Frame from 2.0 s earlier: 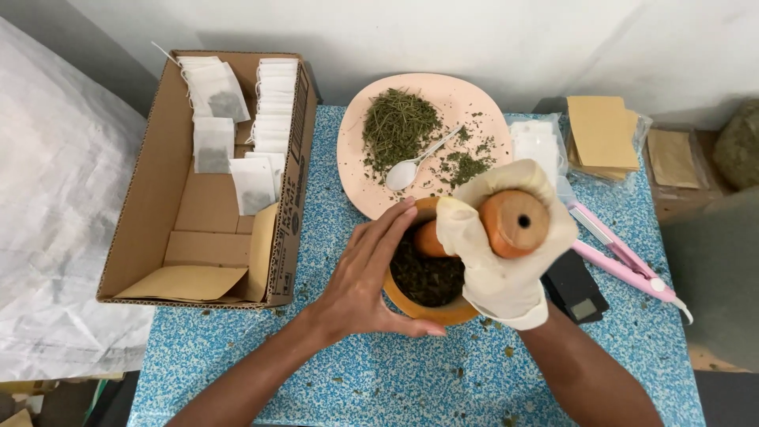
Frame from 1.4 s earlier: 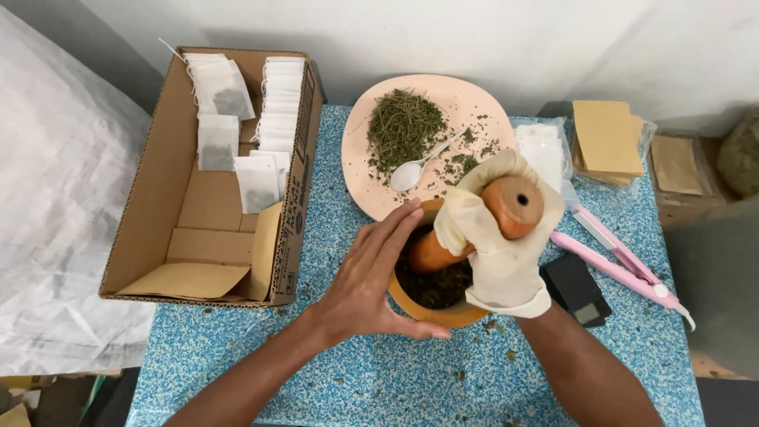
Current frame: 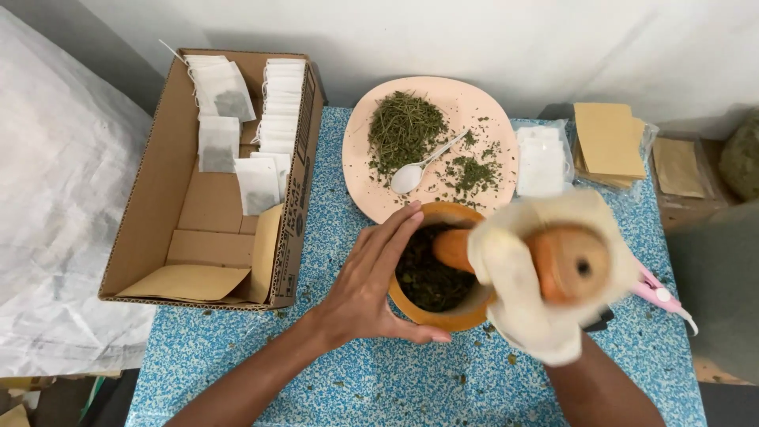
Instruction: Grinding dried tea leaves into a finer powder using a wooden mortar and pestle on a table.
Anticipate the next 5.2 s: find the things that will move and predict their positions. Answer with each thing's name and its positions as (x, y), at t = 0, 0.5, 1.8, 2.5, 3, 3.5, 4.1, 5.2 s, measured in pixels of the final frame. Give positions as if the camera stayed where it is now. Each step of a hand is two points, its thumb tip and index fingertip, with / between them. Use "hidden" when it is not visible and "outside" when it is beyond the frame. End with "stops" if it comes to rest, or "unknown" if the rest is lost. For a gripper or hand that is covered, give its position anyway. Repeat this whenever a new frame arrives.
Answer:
wooden pestle: (522, 257) (476, 223) (479, 237) (502, 260) (505, 248) (516, 231) (494, 231) (546, 242)
right hand: (490, 223)/(506, 218) (474, 158)/(491, 167) (426, 204)/(447, 206) (467, 219)/(481, 222) (462, 208)/(484, 212) (501, 179)/(515, 189) (476, 178)/(489, 181) (494, 215)/(505, 201)

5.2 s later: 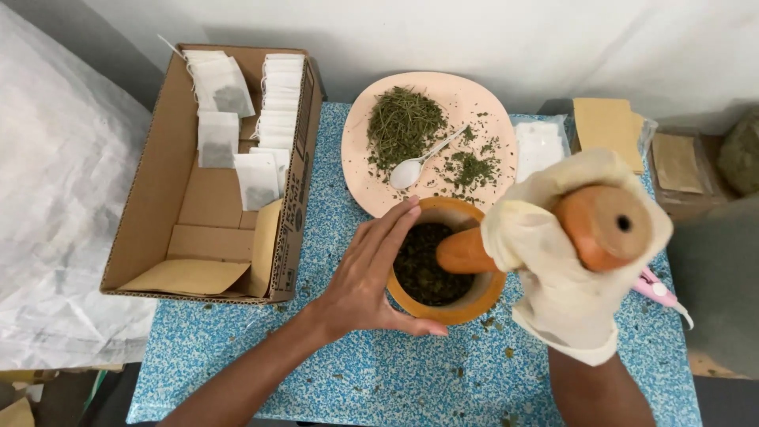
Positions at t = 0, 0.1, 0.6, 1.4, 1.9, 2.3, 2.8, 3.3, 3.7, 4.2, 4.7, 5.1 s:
wooden pestle: (540, 240) (507, 249) (481, 244) (478, 241) (532, 241) (540, 233) (500, 221) (526, 260) (532, 254) (468, 248) (484, 245) (493, 245)
right hand: (489, 213)/(500, 199) (467, 225)/(480, 209) (443, 215)/(456, 211) (439, 223)/(454, 213) (514, 221)/(524, 224) (516, 206)/(565, 184) (464, 209)/(481, 198) (474, 243)/(497, 233) (479, 236)/(498, 221) (431, 238)/(451, 232) (455, 219)/(475, 217) (453, 225)/(477, 217)

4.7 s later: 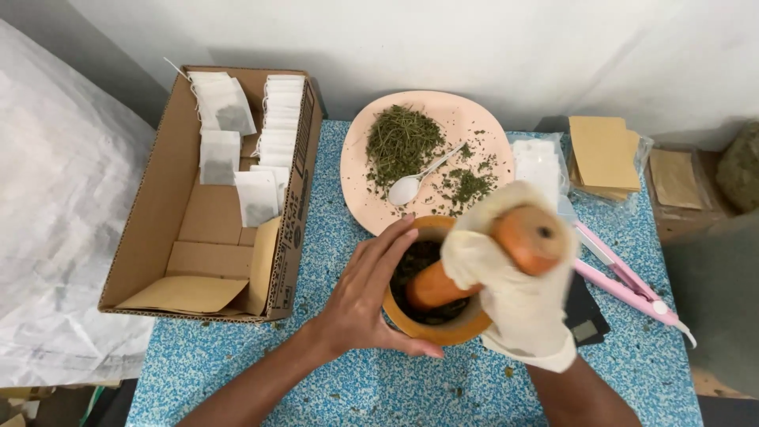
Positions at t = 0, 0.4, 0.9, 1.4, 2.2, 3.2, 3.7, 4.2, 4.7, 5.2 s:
wooden pestle: (482, 263) (490, 264) (459, 246) (508, 256) (504, 275) (453, 261) (490, 264) (474, 268) (477, 253) (514, 266)
right hand: (452, 237)/(472, 236) (450, 244)/(474, 235) (441, 228)/(461, 214) (466, 232)/(495, 221) (446, 258)/(474, 244) (422, 256)/(446, 235) (439, 264)/(455, 244) (426, 282)/(443, 264) (436, 251)/(460, 239) (441, 261)/(466, 244)

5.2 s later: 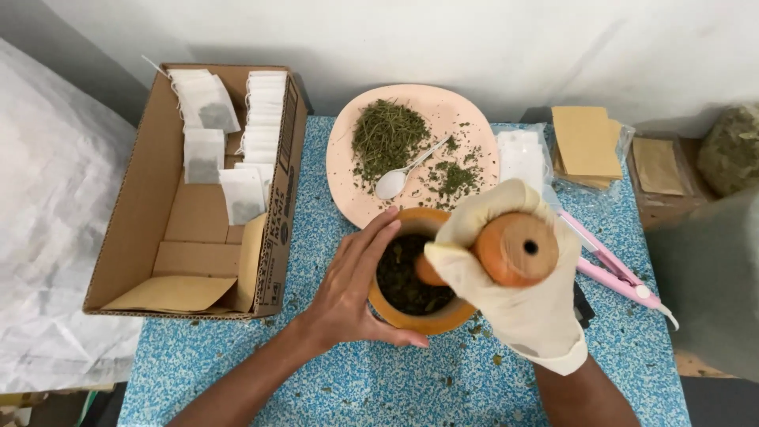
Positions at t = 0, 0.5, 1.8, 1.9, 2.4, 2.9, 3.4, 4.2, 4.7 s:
wooden pestle: (489, 256) (471, 250) (464, 235) (454, 231) (457, 250) (434, 243) (461, 244) (459, 237) (451, 258)
right hand: (419, 253)/(442, 236) (412, 238)/(438, 225) (418, 213)/(444, 204) (410, 211)/(436, 202) (410, 235)/(433, 227) (392, 231)/(411, 217) (412, 226)/(430, 223) (416, 210)/(441, 209) (409, 242)/(426, 239)

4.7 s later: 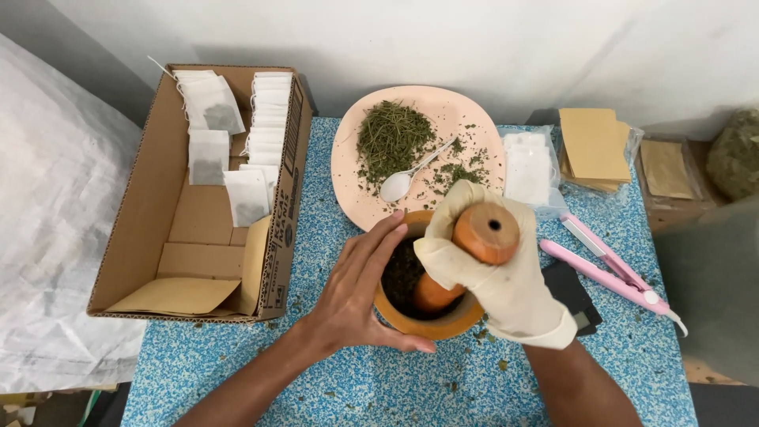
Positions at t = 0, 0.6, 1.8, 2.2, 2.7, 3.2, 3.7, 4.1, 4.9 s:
wooden pestle: (464, 260) (460, 253) (501, 251) (482, 259) (478, 274) (453, 253) (467, 256) (493, 245) (469, 241)
right hand: (421, 244)/(438, 240) (428, 231)/(441, 225) (470, 233)/(495, 223) (427, 249)/(451, 237) (423, 265)/(449, 244) (432, 239)/(440, 238) (417, 242)/(447, 227) (432, 231)/(458, 217) (420, 223)/(447, 213)

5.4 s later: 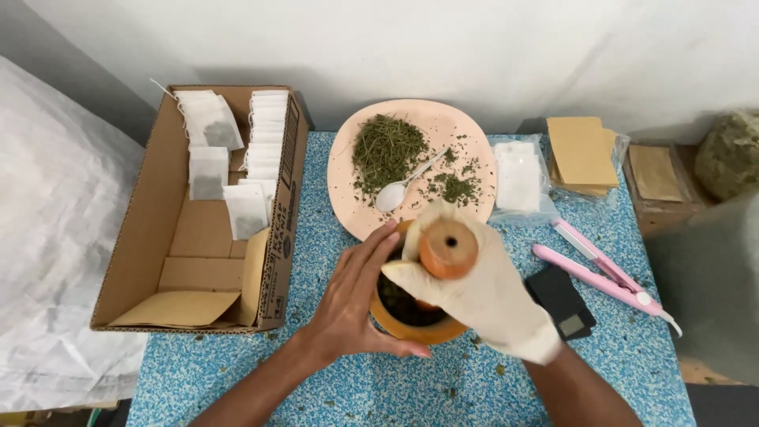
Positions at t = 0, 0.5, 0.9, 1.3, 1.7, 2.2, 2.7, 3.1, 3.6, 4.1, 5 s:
wooden pestle: (441, 266) (481, 276) (423, 277) (439, 264) (459, 262) (445, 272) (451, 251) (441, 276) (433, 254) (447, 239) (424, 240)
right hand: (402, 265)/(424, 255) (410, 270)/(436, 256) (379, 284)/(400, 271) (395, 258)/(413, 244) (408, 250)/(429, 234) (399, 277)/(416, 266) (414, 254)/(434, 240) (392, 269)/(409, 252) (395, 241)/(417, 231) (409, 221)/(426, 227) (393, 213)/(410, 228)

